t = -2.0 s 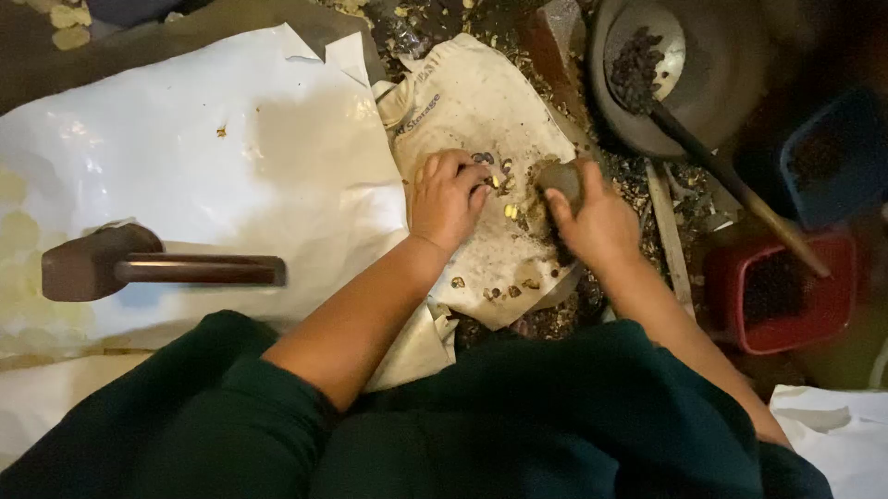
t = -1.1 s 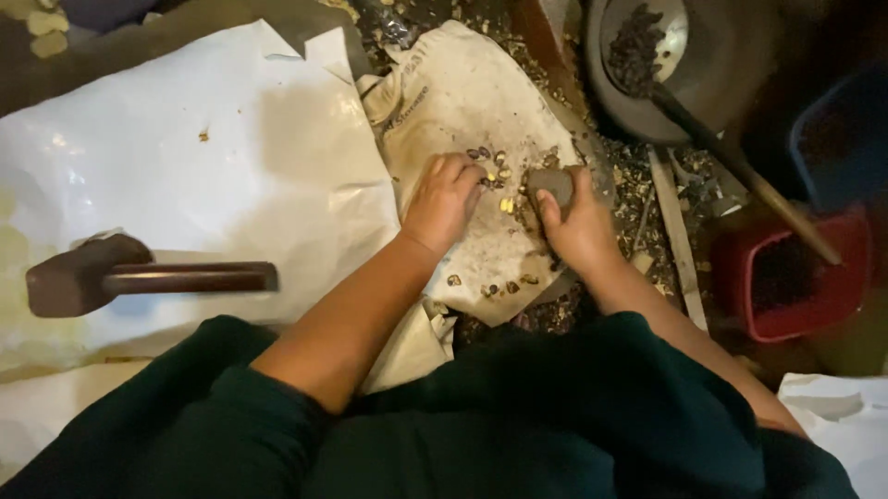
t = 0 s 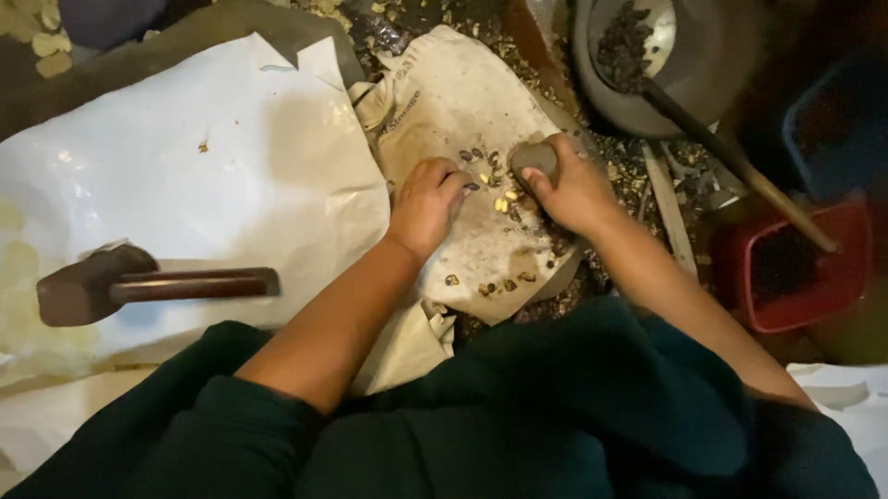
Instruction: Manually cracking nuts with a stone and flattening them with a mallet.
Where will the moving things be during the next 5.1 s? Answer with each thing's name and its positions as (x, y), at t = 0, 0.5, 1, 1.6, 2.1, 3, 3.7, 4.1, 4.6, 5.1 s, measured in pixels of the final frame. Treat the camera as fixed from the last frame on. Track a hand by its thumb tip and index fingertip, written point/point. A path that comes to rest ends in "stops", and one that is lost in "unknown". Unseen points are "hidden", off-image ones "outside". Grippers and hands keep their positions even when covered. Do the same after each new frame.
round grey stone: (533, 161) (527, 170) (503, 154) (464, 167) (448, 180) (576, 137) (605, 185) stops
left hand: (462, 195)/(469, 181) (485, 162)/(491, 139) (447, 201)/(454, 183) (421, 203)/(425, 162) (442, 201)/(437, 174) (470, 126)/(486, 103) (649, 355)/(654, 333) (595, 280)/(580, 259) (500, 190)/(514, 177) (478, 146)/(484, 139)
right hand: (527, 172)/(546, 141) (519, 185)/(539, 152) (501, 175)/(511, 135) (468, 180)/(487, 140) (457, 204)/(471, 159) (566, 186)/(576, 134) (552, 172)/(553, 152) (533, 155)/(535, 149) (533, 159)/(535, 141) (538, 188)/(528, 175)

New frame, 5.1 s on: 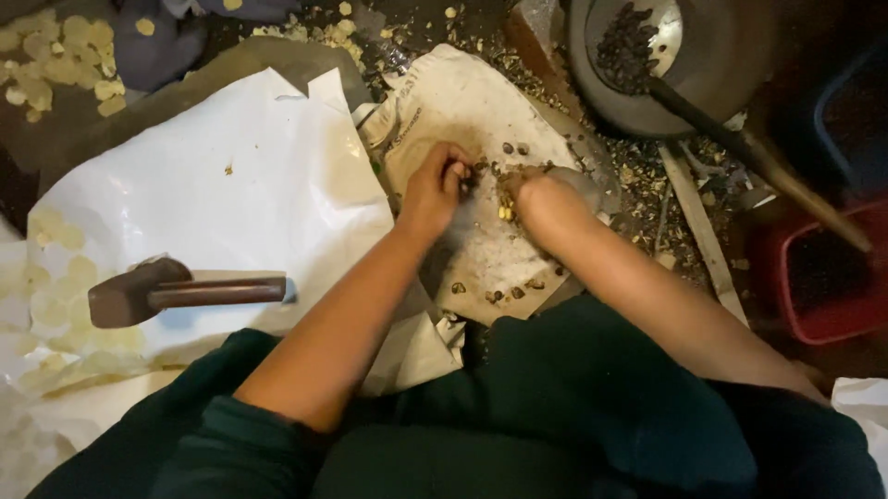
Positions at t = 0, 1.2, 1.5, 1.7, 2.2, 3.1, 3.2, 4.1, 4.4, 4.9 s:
mallet with dark brown handle: (173, 294) (173, 294) (173, 294) (173, 294) (173, 294) (173, 294) (173, 294) (238, 246) (268, 224) (93, 126)
handful of yellow nut kernels: (505, 212) (458, 208) (458, 207) (452, 192) (450, 188) (443, 184) (459, 184) hidden hidden hidden
left hand: (461, 167)/(467, 159) (459, 182)/(472, 197) (457, 180)/(471, 194) (450, 165)/(463, 179) (442, 164)/(464, 167) (427, 157)/(447, 158) (447, 161)/(468, 160) (114, 200)/(111, 187) (135, 224)/(127, 210) (169, 203)/(161, 192)
right hand: (529, 203)/(519, 191) (496, 214)/(502, 195) (502, 165)/(508, 150) (508, 162)/(512, 149) (507, 179)/(499, 167) (484, 200)/(490, 183) (471, 204)/(469, 161) (245, 273)/(257, 240) (275, 239)/(281, 206) (124, 162)/(138, 161)

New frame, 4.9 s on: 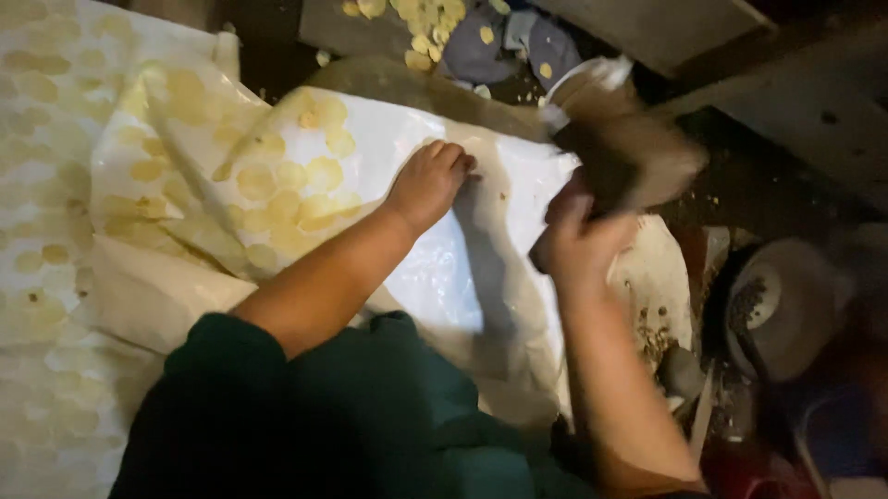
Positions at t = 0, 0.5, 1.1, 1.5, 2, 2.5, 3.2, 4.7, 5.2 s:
mallet with dark brown handle: (610, 166) (537, 164) (489, 148) (509, 131) (590, 130) (498, 148) (464, 154) (457, 82) (471, 22)
left hand: (462, 175)/(469, 166) (416, 172)/(427, 153) (427, 147)/(431, 136) (401, 183)/(403, 166) (454, 168)/(459, 131) (385, 180)/(381, 164) (400, 163)/(403, 118) (341, 191)/(344, 183) (361, 121)/(359, 121)
right hand: (579, 187)/(573, 187) (511, 192)/(543, 173) (492, 166)/(519, 148) (488, 154)/(520, 133) (544, 168)/(554, 156) (485, 169)/(517, 146) (462, 178)/(491, 164) (441, 107)/(468, 84) (443, 45)/(487, 47)

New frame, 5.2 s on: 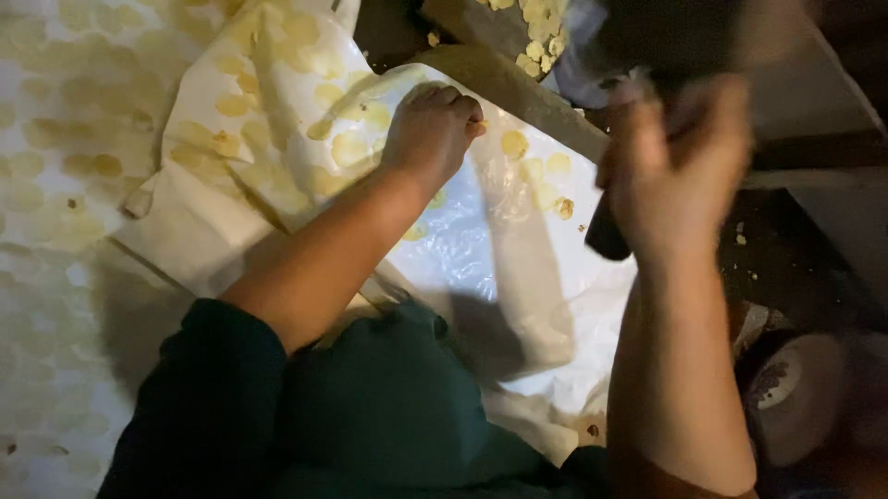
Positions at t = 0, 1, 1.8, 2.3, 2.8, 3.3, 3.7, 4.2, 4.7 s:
mallet with dark brown handle: (666, 76) (556, 116) (573, 125) (640, 111) (503, 157) (513, 148) (495, 191) (566, 263) (566, 263)
left hand: (473, 122)/(471, 122) (460, 172)/(477, 159) (459, 207)/(465, 192) (464, 158)/(472, 123) (431, 164)/(414, 117) (436, 163)/(423, 119) (435, 182)/(414, 127) (439, 175)/(441, 108) unknown
right hand: (630, 88)/(668, 102) (540, 135)/(564, 118) (543, 158)/(573, 148) (599, 141)/(631, 166) (494, 179)/(519, 165) (502, 170)/(526, 165) (488, 214)/(516, 203) (598, 335)/(607, 311) (743, 442)/(745, 452)

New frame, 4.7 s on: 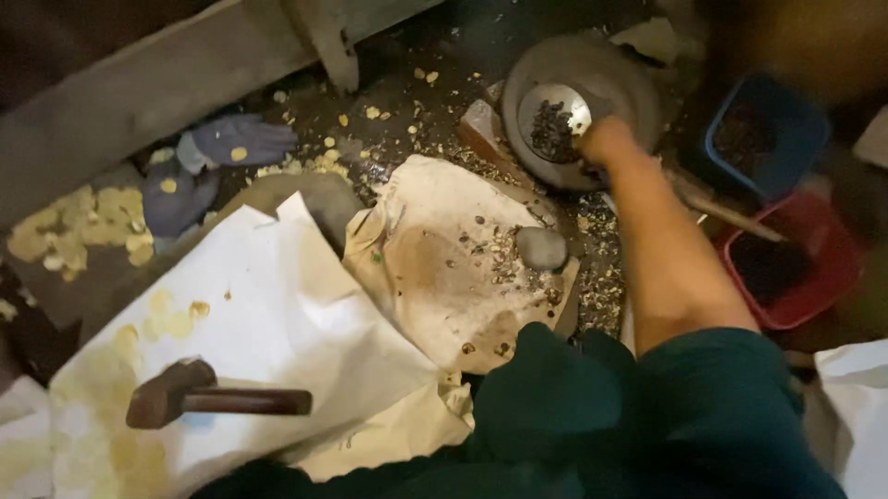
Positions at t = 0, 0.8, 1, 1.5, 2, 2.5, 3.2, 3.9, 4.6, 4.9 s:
round grey stone: (541, 248) (541, 248) (541, 248) (524, 246) (508, 244) (464, 261) (464, 263) (456, 268) (451, 263) (453, 260)
handful of dark roasted nuts: hidden (546, 115) (541, 135) (416, 277) (423, 281) (421, 282) (418, 283) (411, 284) (403, 284) (413, 287)
right hand: (578, 140)/(595, 137) (535, 97)/(535, 96) (529, 115)/(526, 115) (443, 249)/(441, 242) (492, 256)/(497, 230) (451, 283)/(452, 249) (449, 286)/(452, 255) (451, 285)/(456, 251) (445, 282)/(452, 250) (441, 286)/(445, 251)

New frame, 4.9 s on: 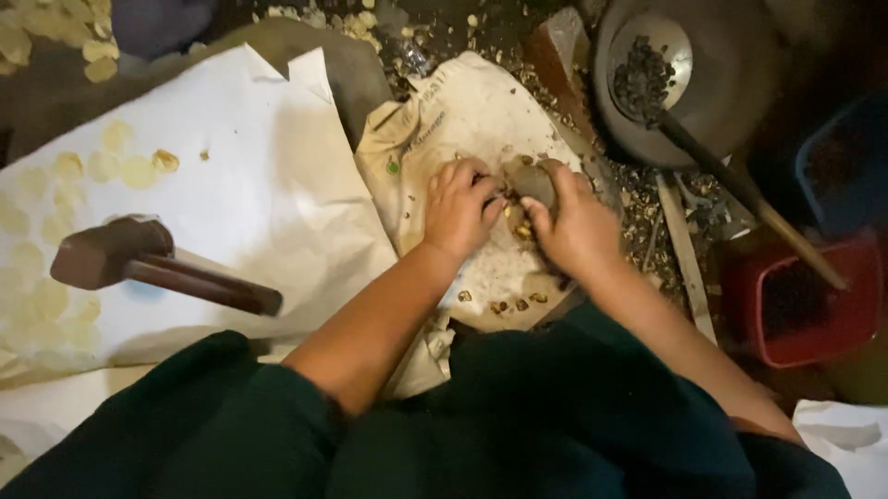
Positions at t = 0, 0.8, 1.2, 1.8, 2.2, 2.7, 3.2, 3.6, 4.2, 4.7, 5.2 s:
round grey stone: (533, 187) (531, 202) (529, 182) (505, 187) (513, 180) (502, 183) (515, 171) (544, 178) (510, 188) (525, 195) (584, 176)
left hand: (497, 203)/(496, 186) (501, 200)/(499, 188) (479, 198)/(484, 180) (481, 198)/(484, 174) (485, 196)/(487, 181) (465, 204)/(474, 185) (462, 208)/(468, 190) (470, 200)/(483, 176) (508, 229)/(488, 169) (509, 232)/(489, 171) (501, 222)/(496, 175)
right hand: (521, 209)/(539, 172) (529, 213)/(540, 179) (520, 198)/(540, 164) (509, 203)/(523, 165) (514, 201)/(530, 169) (504, 202)/(515, 166) (512, 189)/(536, 158) (535, 199)/(553, 164) (515, 201)/(529, 163) (524, 217)/(527, 175) (551, 229)/(545, 212)

